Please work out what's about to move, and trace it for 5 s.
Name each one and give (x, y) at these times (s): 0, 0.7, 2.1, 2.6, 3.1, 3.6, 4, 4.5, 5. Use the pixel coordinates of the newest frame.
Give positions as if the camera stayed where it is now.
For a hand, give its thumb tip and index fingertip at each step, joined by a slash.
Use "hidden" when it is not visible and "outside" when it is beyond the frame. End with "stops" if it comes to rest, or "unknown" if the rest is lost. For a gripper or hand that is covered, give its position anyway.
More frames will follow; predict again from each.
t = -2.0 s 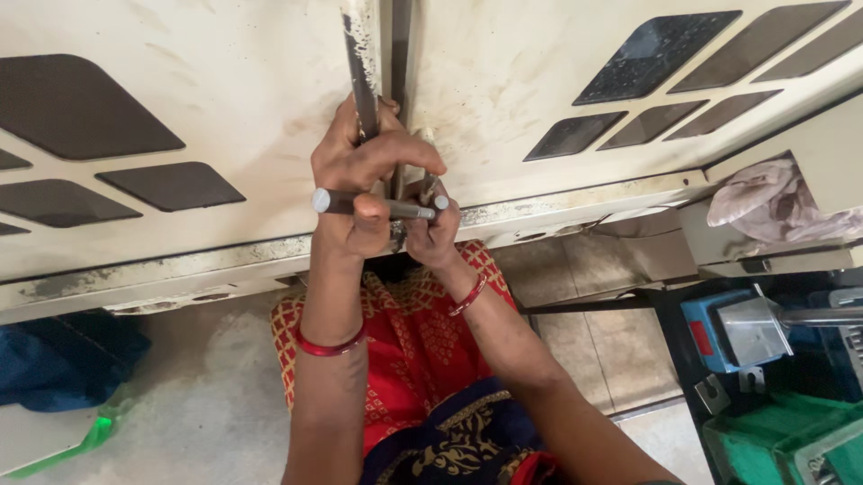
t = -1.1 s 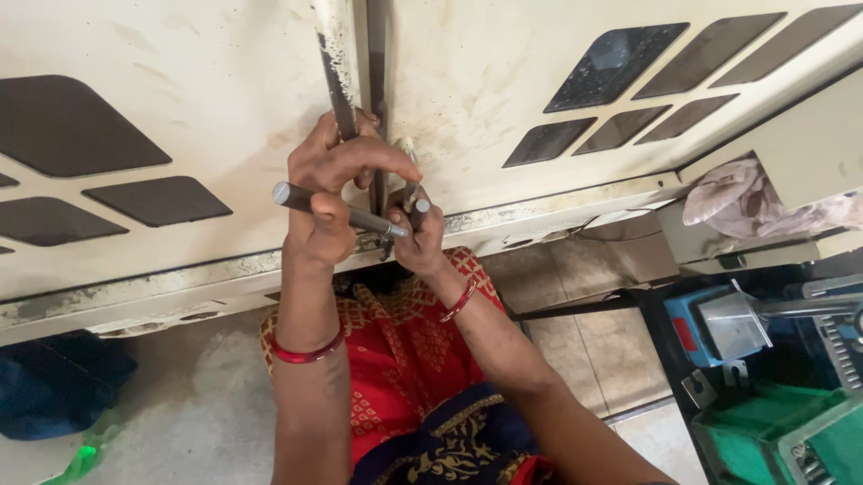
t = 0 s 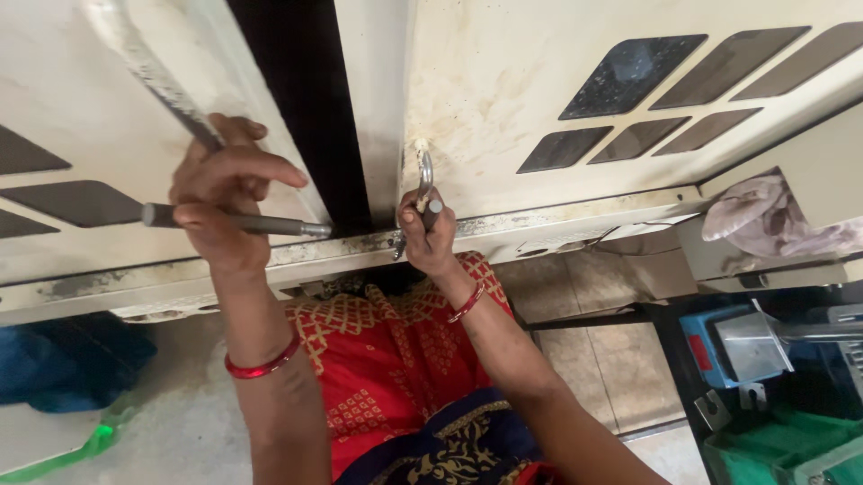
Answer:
cream sliding machine door with windows: (115, 135) (56, 163) (50, 171) (66, 172) stops
steel rod with stepped end: (240, 222) (100, 229) (97, 220) (111, 224) stops
left hand: (166, 229)/(290, 174) (5, 243)/(122, 185) (3, 227)/(133, 181) (27, 237)/(153, 178) (24, 233)/(157, 183) (26, 238)/(156, 182) (22, 236)/(150, 188) (19, 235)/(153, 183) (23, 231)/(156, 180)

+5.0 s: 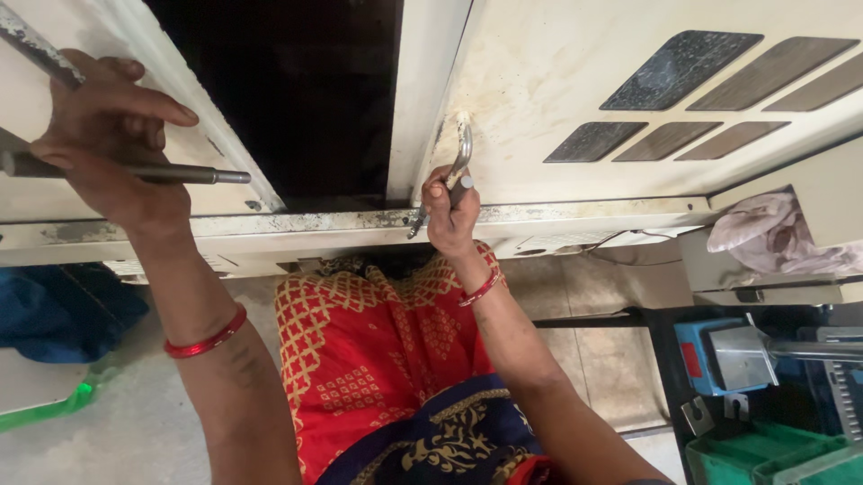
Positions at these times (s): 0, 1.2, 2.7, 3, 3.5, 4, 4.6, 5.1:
steel rod with stepped end: (128, 171) (116, 168) (116, 167) (118, 167) (114, 167) (116, 168) (111, 162) (110, 162)
left hand: (38, 170)/(174, 133) (31, 171)/(170, 121) (31, 170)/(167, 114) (36, 168)/(170, 116) (32, 168)/(173, 115) (37, 174)/(168, 115) (40, 156)/(164, 112) (49, 149)/(154, 104)

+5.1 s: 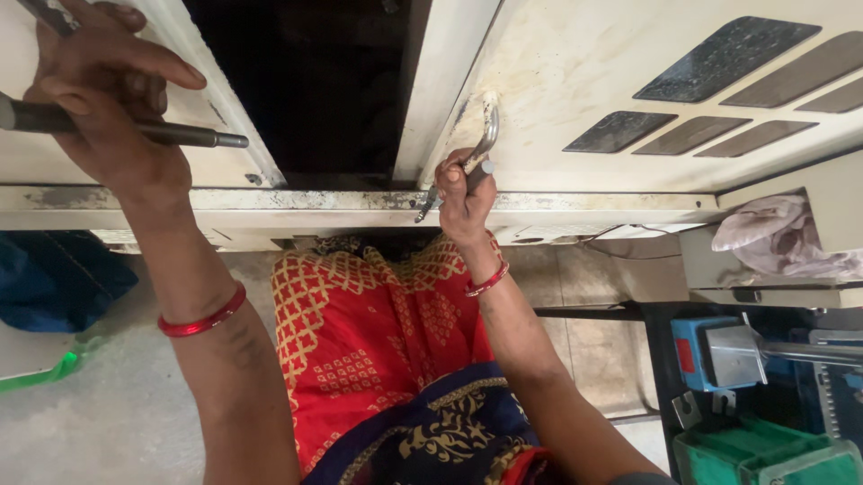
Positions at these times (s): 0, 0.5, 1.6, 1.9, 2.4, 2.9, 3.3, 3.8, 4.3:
left hand: (59, 110)/(168, 70) (55, 119)/(177, 78) (54, 127)/(183, 78) (60, 126)/(184, 76) (60, 119)/(181, 73) (59, 125)/(187, 82) (52, 119)/(176, 74) (58, 109)/(173, 72) (59, 116)/(177, 74)

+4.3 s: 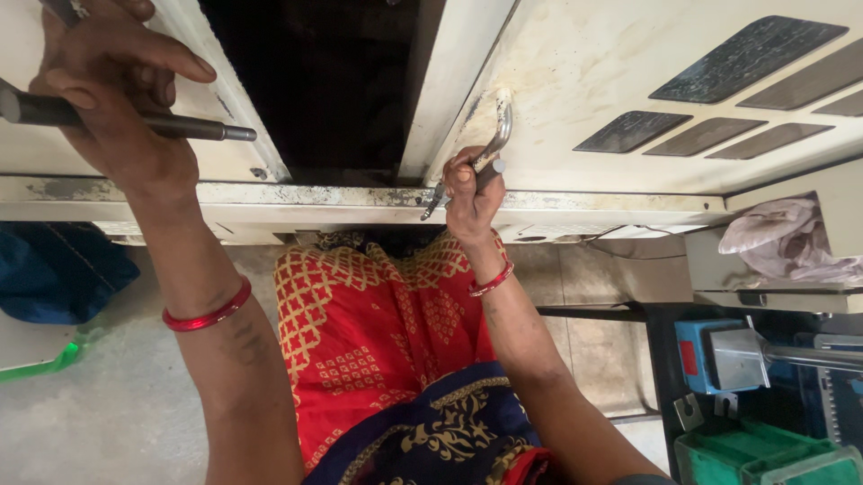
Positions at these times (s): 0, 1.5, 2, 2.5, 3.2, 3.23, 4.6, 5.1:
cream sliding machine door with windows: (102, 89) (9, 106) outside outside stops
cream sliding machine door with windows: (674, 92) (750, 106) (825, 140) outside stops
steel rod with stepped end: (128, 120) outside (9, 106) (19, 87) hidden hidden (206, 173) (238, 200)
dark steel rod: (489, 172) (610, 190) (759, 205) (455, 199) (389, 214) (389, 205) hidden hidden
shiny machined steel shafts: hidden hidden hidden hidden hidden hidden (195, 145) (230, 170)
left hand: (66, 107)/(185, 66) outside unknown
right hand: (465, 172)/(456, 163) (600, 177)/(591, 169) (761, 184)/(749, 180) (457, 209)/(452, 188) (383, 217)/(375, 200) (377, 206)/(375, 192) unknown

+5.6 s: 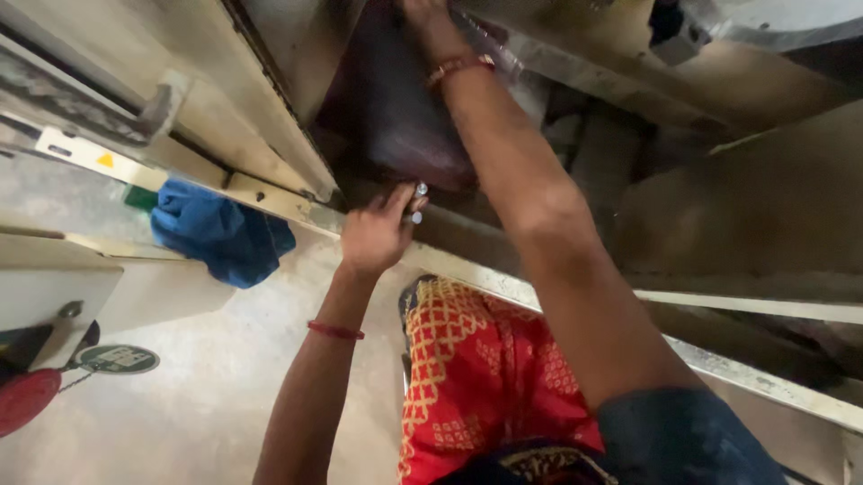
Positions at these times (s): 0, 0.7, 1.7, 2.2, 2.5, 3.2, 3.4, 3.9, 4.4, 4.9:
steel rod with stepped end: (414, 217) (380, 209) (770, 294) (777, 301) (824, 268) hidden hidden hidden hidden hidden
shiny machined steel shafts: (419, 193) (386, 189) outside (692, 233) (622, 293) (622, 292) (621, 293) (630, 291) (630, 310) (630, 297)
left hand: (410, 220)/(413, 182) (398, 188)/(398, 182) outside (712, 245)/(702, 254) (619, 300)/(618, 280) (617, 296)/(619, 277) (618, 296)/(616, 280) (622, 295)/(626, 279) (622, 315)/(630, 297) (622, 312)/(630, 282)
right hand: outside (445, 206)/(453, 160) (767, 290)/(778, 291) (739, 314)/(818, 295) (800, 262)/outside outside outside outside outside outside

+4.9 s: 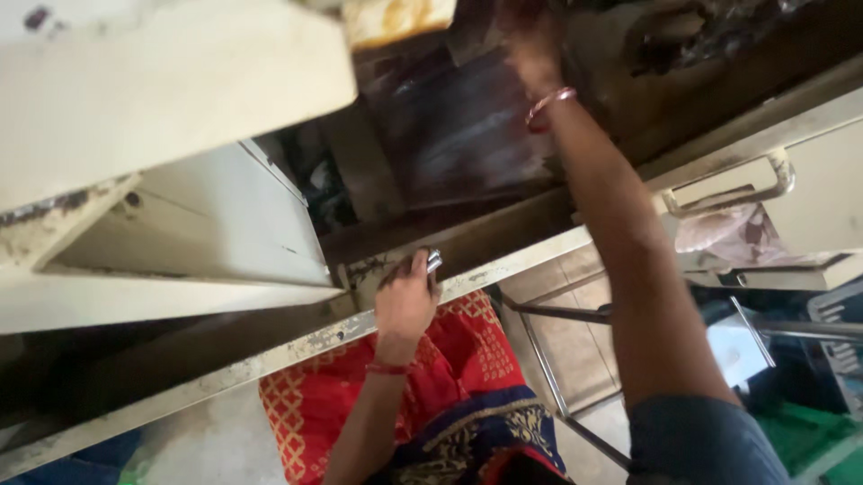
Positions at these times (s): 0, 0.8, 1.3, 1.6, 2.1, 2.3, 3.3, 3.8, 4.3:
cream sliding machine door with windows: (755, 162) (755, 162) (755, 162) (769, 129) (635, 161) (543, 174) (455, 275) (479, 223) (490, 178)
shiny machined steel shafts: (433, 264) (433, 254) (430, 247) (439, 250) (396, 299) (330, 369) outside hidden hidden
left hand: (436, 280)/(423, 253) (430, 260)/(421, 246) (427, 249)/(419, 231) (438, 258)/(431, 243) (403, 299)/(403, 287) (331, 360)/(327, 351) outside unknown
right hand: (531, 1)/(517, 5) (411, 7)/outside (499, 65)/(536, 41) (771, 165)/(770, 151) (550, 242)/(559, 222) (463, 266)/(470, 239) (382, 299)/(407, 305) (376, 283)/(387, 253) (357, 261)/(363, 247)

